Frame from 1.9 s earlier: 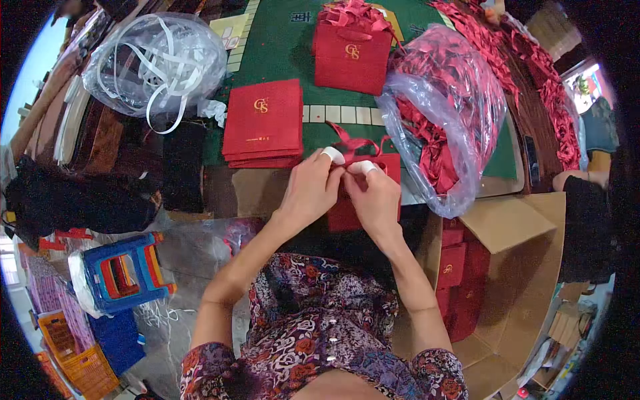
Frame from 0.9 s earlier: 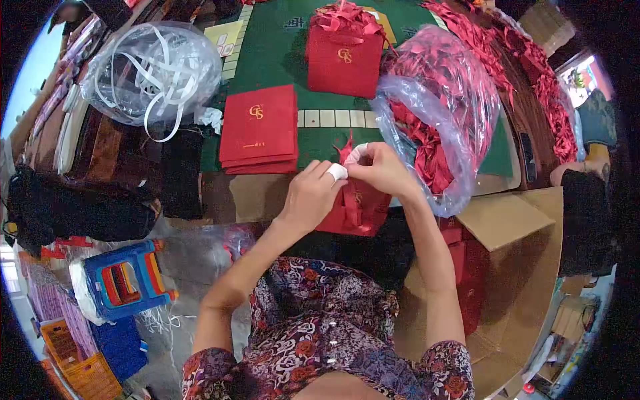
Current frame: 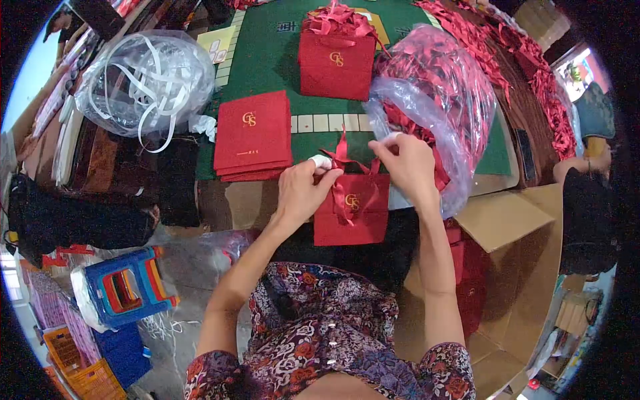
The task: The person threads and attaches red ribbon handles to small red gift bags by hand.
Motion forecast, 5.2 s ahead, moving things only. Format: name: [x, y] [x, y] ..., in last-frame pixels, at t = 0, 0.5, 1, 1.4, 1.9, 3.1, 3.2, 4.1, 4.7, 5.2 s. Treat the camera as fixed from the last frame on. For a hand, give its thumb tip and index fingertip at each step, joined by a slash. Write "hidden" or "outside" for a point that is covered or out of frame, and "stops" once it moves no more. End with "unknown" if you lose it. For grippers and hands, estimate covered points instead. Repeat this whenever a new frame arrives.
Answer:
red gift bag with gold logo: [351, 209] [353, 209] [352, 209] [357, 207] [337, 204] [332, 72] stops
red gift bag with gold logo: [252, 130] [252, 130] [252, 130] [252, 130] [252, 130] [252, 130] [252, 135] [335, 193] [341, 201] [340, 202]
red ribbon handle: [347, 205] [348, 205] [349, 205] [361, 177] [348, 158] [332, 48] stops
left hand: [339, 172]/[329, 168] [350, 173]/[338, 168] [348, 176]/[341, 169] [344, 195]/[335, 176] [314, 181]/[312, 159] [292, 153]/[268, 107] [290, 166]/[268, 121] [350, 188]/[342, 155] [346, 185]/[346, 161] [347, 181]/[350, 169]
right hand: [373, 142]/[380, 144] [366, 154]/[369, 154] [354, 165]/[352, 163] [373, 139]/[368, 140] [399, 130]/[392, 122] [396, 125]/[398, 123] [397, 129]/[399, 126] [373, 173]/[376, 167] [364, 176]/[368, 172] [360, 179]/[365, 176]

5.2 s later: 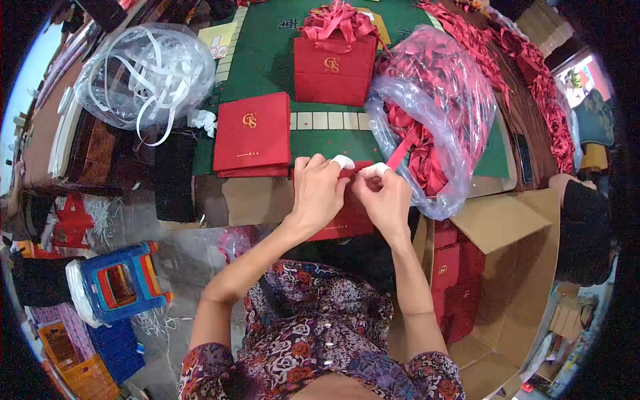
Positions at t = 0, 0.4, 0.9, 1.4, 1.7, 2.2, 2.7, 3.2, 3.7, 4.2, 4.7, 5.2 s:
red gift bag with gold logo: [338, 200] [336, 201] [330, 205] [320, 197] [327, 196] [329, 190] [333, 185] [332, 184] [332, 184] [344, 195] [351, 199] [353, 199]
red ribbon handle: [399, 154] [398, 155] [400, 150] [401, 148] [403, 148] [371, 177] [354, 168] [354, 191] [357, 176] [357, 178] [363, 177] [364, 188]
left hand: [345, 179]/[349, 167] [341, 178]/[340, 164] [345, 181]/[342, 169] [352, 193]/[356, 186] [356, 194]/[353, 186] [349, 163]/[344, 155] [331, 176]/[334, 166] [346, 214]/[351, 211] [332, 209]/[336, 207] [329, 224]/[330, 200] [325, 177]/[326, 159] [329, 179]/[327, 170]
right hand: [358, 178]/[364, 175] [360, 179]/[365, 173] [366, 174]/[367, 167] [359, 178]/[359, 177] [355, 162]/[353, 164] [384, 186]/[386, 187] [356, 184]/[349, 181] [356, 171]/[352, 166] [337, 216]/[334, 206] [344, 210]/[345, 207] [346, 175]/[351, 173] [344, 181]/[350, 180]

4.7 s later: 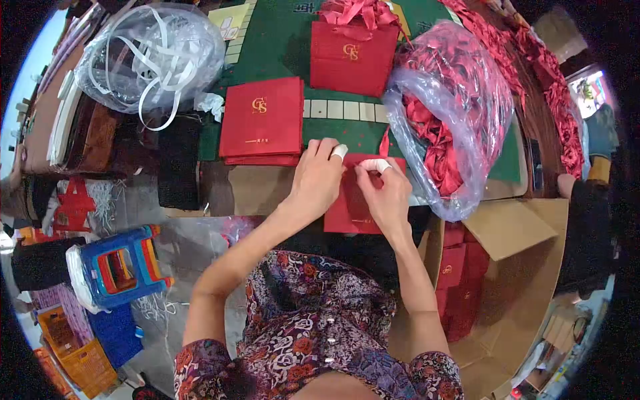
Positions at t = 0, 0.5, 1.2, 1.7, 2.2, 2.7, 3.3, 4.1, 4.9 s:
red gift bag with gold logo: [364, 194] [366, 195] [366, 198] [362, 201] [362, 207] [361, 207] [360, 208] [355, 205] [352, 206]
red ribbon handle: [378, 172] [379, 184] [367, 200] [353, 211] [358, 201] [361, 202] [360, 212] [396, 142] [371, 145]
left hand: [338, 169]/[340, 150] [343, 173]/[341, 163] [346, 174]/[341, 162] [347, 188]/[348, 181] [347, 170]/[342, 161] [353, 154]/[339, 148] [366, 160]/[368, 164] [333, 233]/[337, 193] [355, 239]/[385, 210]
right hand: [361, 169]/[365, 167] [359, 176]/[365, 175] [370, 166]/[372, 155] [364, 172]/[365, 169] [368, 137]/[370, 136] [378, 144]/[387, 143] [373, 160]/[367, 154] [412, 111]/[406, 110] [423, 137]/[425, 125]

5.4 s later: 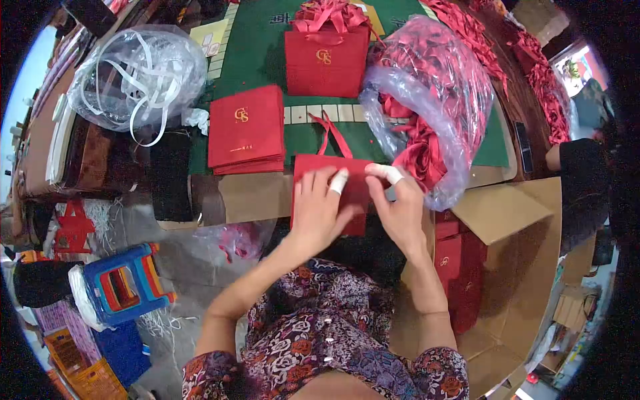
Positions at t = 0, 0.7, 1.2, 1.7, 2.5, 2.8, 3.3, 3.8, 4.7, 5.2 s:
red ribbon handle: [333, 135] [330, 140] [325, 139] [329, 142] [320, 151] [324, 130] [323, 140] [323, 140] [331, 136] [334, 139]
red ribbon handle: [404, 160] [398, 165] [396, 164] [380, 163] [360, 184] [366, 173] [345, 186] [359, 188] [379, 165] [379, 164]
left hand: [352, 211]/[344, 170] [341, 177]/[341, 163] [341, 175]/[341, 163] [343, 184]/[347, 178] [343, 187]/[335, 180] [349, 163]/[346, 149] [345, 204]/[343, 190] [315, 196]/[320, 186] [315, 180]/[312, 169] [315, 175]/[313, 160]
right hand: [373, 178]/[373, 169] [355, 177]/[361, 179] [355, 177]/[358, 171] [363, 168]/[364, 163] [379, 188]/[384, 169] [371, 183]/[375, 177] [347, 151]/[345, 158] [382, 163]/[392, 158] [333, 189]/[334, 179] [329, 174]/[336, 170]

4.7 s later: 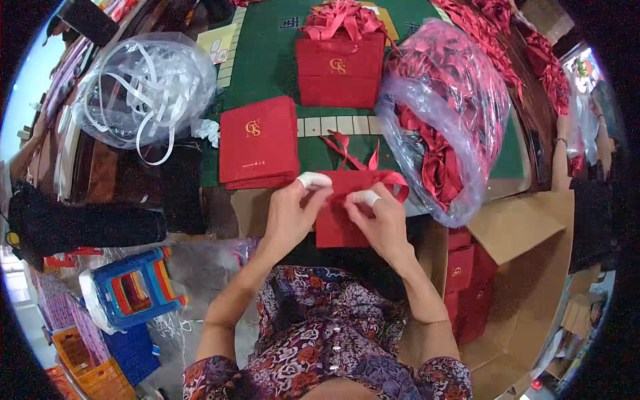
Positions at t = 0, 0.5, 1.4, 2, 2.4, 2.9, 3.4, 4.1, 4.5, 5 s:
red gift bag with gold logo: [353, 208] [358, 213] [364, 213] [351, 225] [357, 224] [352, 228] [351, 229] [354, 227] [355, 217] [352, 241]
red ribbon handle: [347, 152] [349, 156] [345, 163] [340, 173] [334, 182] [327, 177] [340, 178] [341, 173] [351, 175] [353, 184]
red ribbon handle: [395, 183] [396, 181] [388, 178] [353, 198] [349, 227] [348, 225] [359, 226] [357, 223] [371, 204] [377, 167]
left hand: [330, 197]/[327, 186] [330, 192]/[328, 176] [329, 194]/[327, 189] [332, 215]/[328, 202] [334, 219]/[333, 213] [335, 206]/[323, 194] [338, 192]/[328, 191] [349, 195]/[345, 188] [332, 205]/[318, 173] [334, 228]/[325, 203]
right hand: [348, 207]/[349, 197] [344, 191]/[351, 187] [341, 199]/[348, 195] [352, 202]/[351, 194] [341, 205]/[342, 204] [336, 176]/[338, 176] [377, 167]/[384, 168] [356, 185]/[353, 178] [374, 171]/[368, 172] [393, 136]/[389, 128]

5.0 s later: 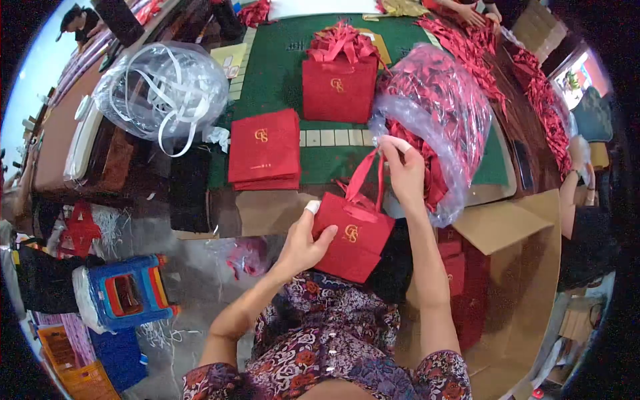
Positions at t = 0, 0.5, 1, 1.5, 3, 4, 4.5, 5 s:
red gift bag with gold logo: [347, 238] [338, 76] [338, 98] stops
red gift bag with gold logo: [264, 145] [264, 145] [264, 145] [271, 156] [340, 198] [346, 201] stops
red ribbon handle: [348, 187] [324, 17] [338, 53] stops
red ribbon handle: [370, 172] [344, 29] [339, 71] stops
red ribbon handle: hidden hidden hidden hidden [372, 195] [353, 229] [351, 230] [348, 229]
left hand: [331, 226]/[323, 204] [315, 61]/[309, 49] [314, 99]/[290, 79] [298, 188]/[294, 154] [335, 198]/[331, 181] [347, 190]/[348, 163] [347, 181]/[347, 167] [345, 179]/[346, 170]
right hand: [383, 144]/[380, 138] [397, 182]/[396, 172] [402, 151]/[405, 138] [394, 146]/[396, 143] [398, 152]/[410, 154] [366, 181]/[369, 177] [363, 180]/[368, 178] [359, 179]/[366, 179]

